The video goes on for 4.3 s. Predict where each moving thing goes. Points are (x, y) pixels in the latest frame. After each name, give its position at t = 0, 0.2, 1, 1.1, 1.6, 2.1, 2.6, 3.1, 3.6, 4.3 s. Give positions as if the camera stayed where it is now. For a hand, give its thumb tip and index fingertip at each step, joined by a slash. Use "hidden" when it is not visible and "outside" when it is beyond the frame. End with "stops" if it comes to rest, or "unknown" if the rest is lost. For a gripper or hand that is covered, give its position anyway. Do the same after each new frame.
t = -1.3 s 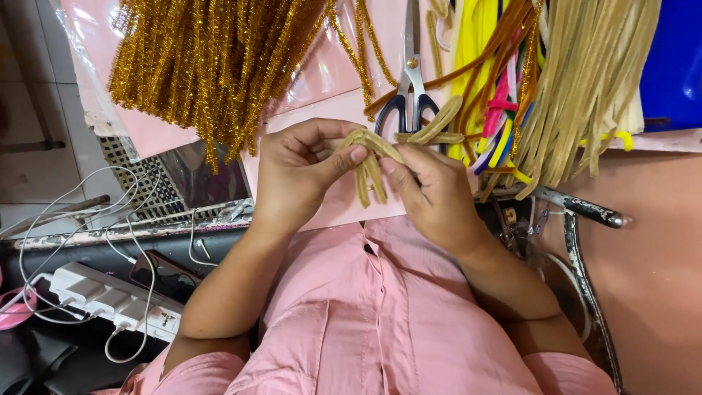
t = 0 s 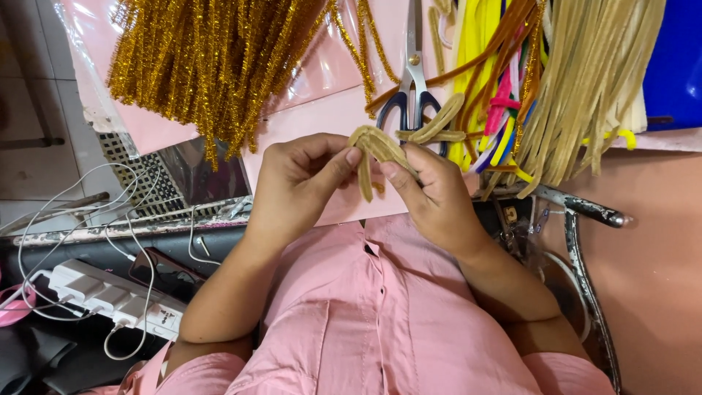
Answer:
bent tan pipe cleaner bundle: (376, 151) (376, 154) (382, 177) (384, 177) (387, 177) (392, 178) (388, 176) (385, 167) (382, 167) (375, 167)
left hand: (359, 152)/(367, 150) (357, 157)/(363, 160) (366, 175)/(367, 171) (368, 177)/(369, 172) (374, 180)/(369, 170) (382, 195)/(368, 178) (378, 172)/(376, 164) (356, 161)/(370, 132) (372, 167)/(377, 144) (368, 144)/(369, 119)
right hand: (379, 153)/(390, 184) (385, 156)/(400, 186) (377, 200)/(381, 209) (376, 202)/(380, 204) (376, 200)/(387, 189) (381, 217)/(393, 193) (380, 211)/(389, 187) (373, 186)/(373, 170) (384, 173)/(386, 193) (387, 172)/(384, 194)

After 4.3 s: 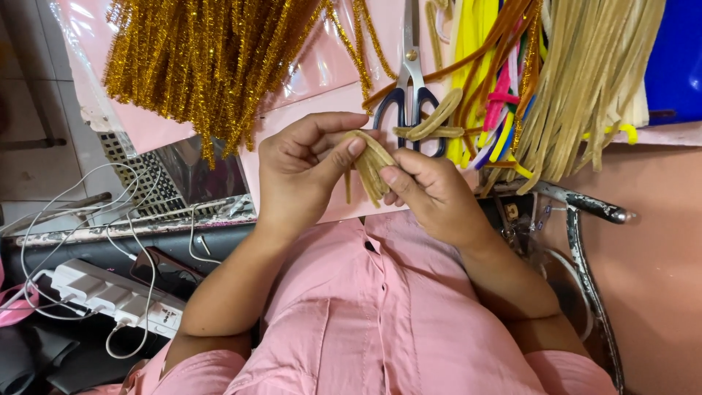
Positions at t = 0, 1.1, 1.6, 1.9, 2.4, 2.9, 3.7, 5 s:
bent tan pipe cleaner bundle: (372, 163) (369, 166) (369, 164) (373, 165) (382, 150) (391, 156) (380, 169) (383, 184)
left hand: (364, 140)/(366, 114) (362, 142)/(362, 124) (365, 141)/(366, 124) (368, 145)/(368, 132) (352, 149)/(370, 129) (375, 162)/(396, 169) (365, 142)/(367, 140) (307, 178)/(335, 168)
right hand: (385, 169)/(382, 191) (369, 192)/(360, 204) (359, 190)/(363, 209) (357, 192)/(346, 172) (378, 180)/(373, 198) (377, 173)/(367, 198) (383, 190)/(377, 221) (398, 199)/(404, 226)

